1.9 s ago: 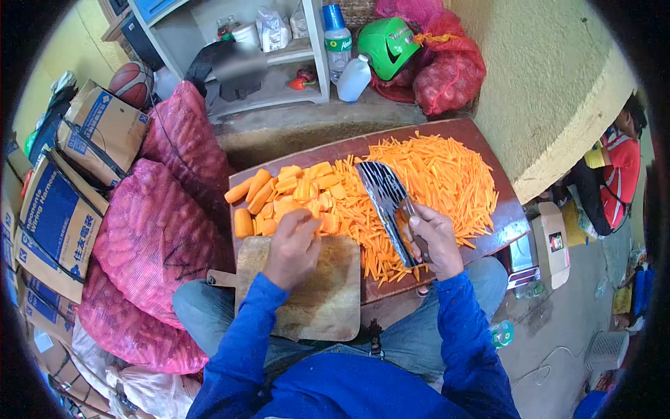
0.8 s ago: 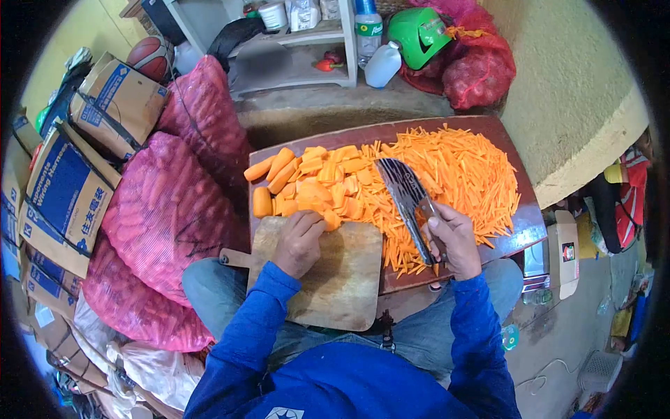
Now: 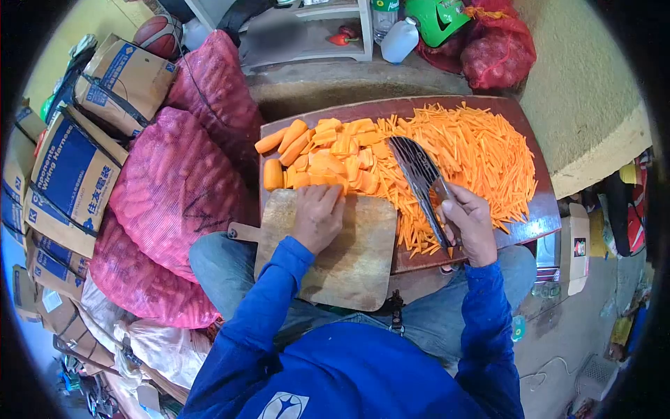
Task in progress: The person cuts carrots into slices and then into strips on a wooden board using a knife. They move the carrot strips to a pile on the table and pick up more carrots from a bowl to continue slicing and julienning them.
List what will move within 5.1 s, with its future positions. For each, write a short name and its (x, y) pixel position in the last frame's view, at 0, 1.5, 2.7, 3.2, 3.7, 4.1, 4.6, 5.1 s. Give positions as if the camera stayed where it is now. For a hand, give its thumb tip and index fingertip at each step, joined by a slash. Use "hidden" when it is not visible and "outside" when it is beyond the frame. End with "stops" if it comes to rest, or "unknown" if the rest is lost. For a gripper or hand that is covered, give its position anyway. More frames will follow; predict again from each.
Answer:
cleaver knife with wooden handle: (424, 189) (421, 190) (340, 254) (332, 252) (331, 255) (326, 257) (342, 266) (348, 263)
carrot piece: (319, 184) (314, 203) (328, 250) (323, 247) stops
left hand: (341, 201)/(341, 188) (326, 202)/(322, 188) (327, 268)/(323, 257) (320, 271)/(317, 256) (315, 271)/(313, 258) (315, 268)/(311, 258) (313, 264)/(311, 259) (296, 250)/(293, 247)
right hand: (443, 200)/(437, 185) (435, 205)/(431, 188) (350, 287)/(346, 256) (339, 284)/(333, 253) (338, 285)/(334, 255) (332, 287)/(327, 258) (348, 298)/(344, 270) (355, 282)/(354, 263)

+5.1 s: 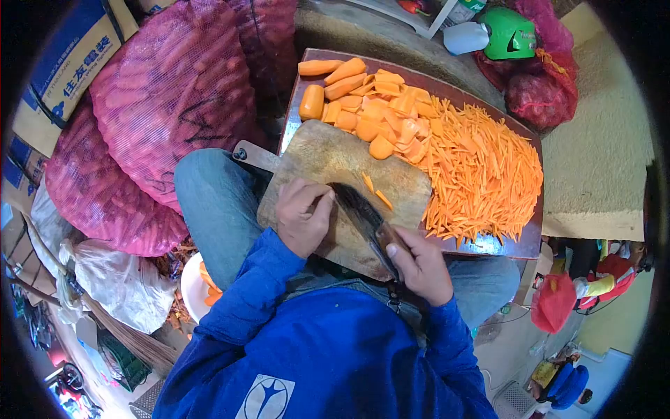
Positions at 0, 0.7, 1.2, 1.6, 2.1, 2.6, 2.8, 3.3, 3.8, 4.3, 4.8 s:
cleaver knife with wooden handle: (370, 225) (385, 216) stops
red cloth: (553, 303) hidden hidden hidden (464, 287) (488, 301) (493, 310) (376, 350) (271, 360) (269, 357) (259, 365)
left hand: (329, 196)/(328, 191) (341, 206)/(341, 194) (341, 205)/(346, 193) (331, 200)/(333, 190) (331, 195)/(334, 182) (328, 196)/(329, 183) (332, 199)/(335, 185) (178, 251)/(172, 247) (300, 368)/(300, 369) (294, 360)/(293, 361) (264, 345)/(261, 344)
right hand: (389, 250)/(387, 229) (526, 287)/(539, 286) (458, 268)/(466, 261) (444, 270)/(451, 262) (444, 276)/(450, 269) (504, 287)/(502, 291) (514, 299)/(510, 297) unknown

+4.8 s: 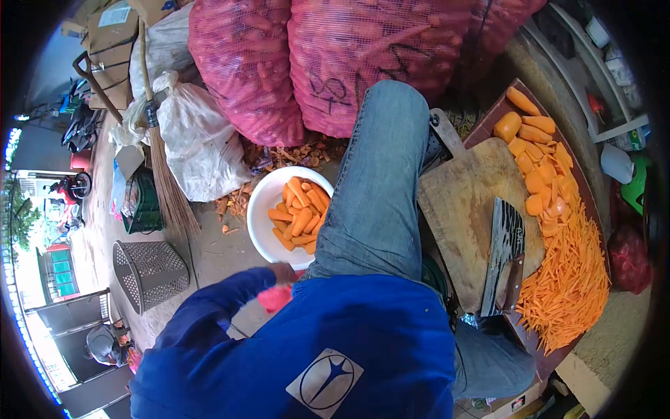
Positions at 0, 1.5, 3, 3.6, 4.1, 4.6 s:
cleaver knife with wooden handle: (505, 257) (499, 250) (490, 268) (502, 247) (504, 239) (496, 227)
red cloth: (275, 299) (328, 146) stops
stack of carrot slices: (534, 204) (534, 204) (487, 198) hidden hidden hidden
left hand: (293, 285)/(290, 281) (481, 220)/(493, 209) (481, 206)/(492, 191) (485, 220)/(498, 204) (490, 216)/(498, 212) (487, 217)/(498, 210)

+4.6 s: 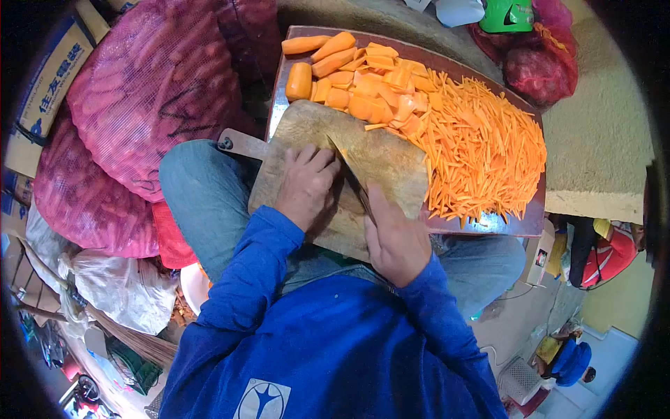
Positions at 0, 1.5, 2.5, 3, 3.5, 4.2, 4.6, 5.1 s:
cleaver knife with wooden handle: (353, 178) (353, 172) (437, 187) (452, 215) (443, 213) (391, 213) (392, 215) (370, 201)
stack of carrot slices: hidden hidden (300, 174) (300, 174) (300, 174) (313, 183) (364, 191) (362, 189)
left hand: (334, 180)/(338, 166) (327, 181)/(331, 166) (389, 174)/(388, 157) (440, 175)/(449, 146) (441, 164)/(449, 146) (312, 196)/(314, 170) (361, 209)/(365, 193) (355, 213)/(366, 193)
right hand: (369, 223)/(372, 182) (369, 218)/(373, 176) (448, 238)/(449, 204) (449, 249)/(449, 218) (442, 252)/(440, 221) (401, 255)/(406, 216) (404, 257)/(411, 218) (386, 249)/(391, 212)

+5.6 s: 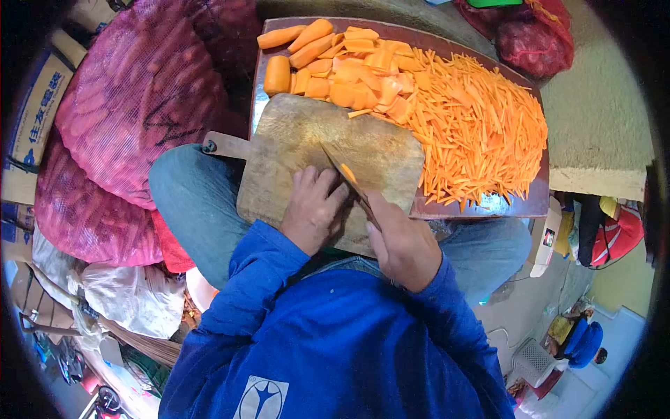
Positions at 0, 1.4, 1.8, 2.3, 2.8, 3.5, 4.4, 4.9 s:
cleaver knife with wooden handle: (351, 183) (356, 203) (355, 200) (347, 197) (346, 208) (451, 150) (462, 181) (455, 177)
stack of carrot slices: (344, 176) (343, 189) (346, 193) (345, 193) (351, 197) hidden hidden hidden
left hand: (343, 205)/(351, 185) (335, 203)/(339, 187) (334, 205)/(336, 187) (332, 206)/(336, 192) (320, 191)/(321, 186) (391, 173)/(389, 164) (402, 117)/(411, 104) (407, 121)/(413, 108)
right hand: (371, 232)/(371, 192) (372, 245)/(372, 205) (373, 239)/(369, 207) (367, 238)/(364, 205) (366, 247)/(367, 212) (458, 195)/(467, 167) (459, 210)/(473, 179) (454, 210)/(467, 180)

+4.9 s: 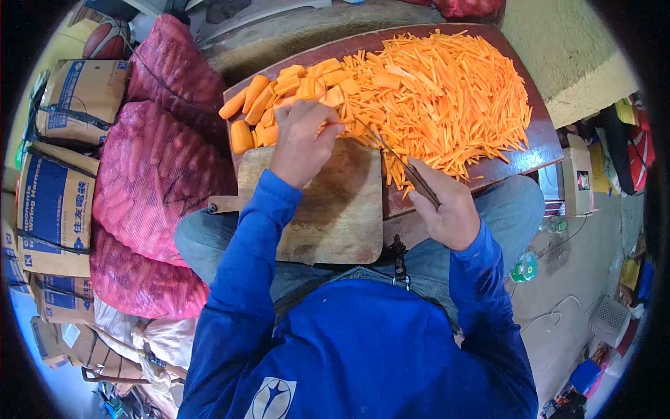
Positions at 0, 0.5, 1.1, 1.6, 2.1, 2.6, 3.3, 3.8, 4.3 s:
cleaver knife with wooden handle: (400, 162) (337, 203) (322, 208) (314, 204) (312, 207) (294, 202) (297, 209) (294, 204) (300, 216)
flat carrot slab: (327, 128) (312, 194) (313, 193) (310, 193) (314, 200) (306, 199) (305, 205) (304, 203) (311, 210)
left hand: (338, 132)/(334, 119) (318, 214)/(307, 197) (314, 214)/(310, 200) (311, 215)/(308, 195) (310, 220)/(306, 206) (307, 221)/(303, 206) (300, 221)/(298, 205) (300, 225)/(297, 205) (300, 230)/(295, 210)
right hand: (415, 195)/(413, 161) (364, 238)/(355, 204) (353, 246)/(343, 210) (343, 238)/(333, 209) (336, 242)/(326, 210) (322, 232)/(311, 200) (326, 242)/(316, 212) (321, 236)/(312, 204) (325, 247)/(319, 215)

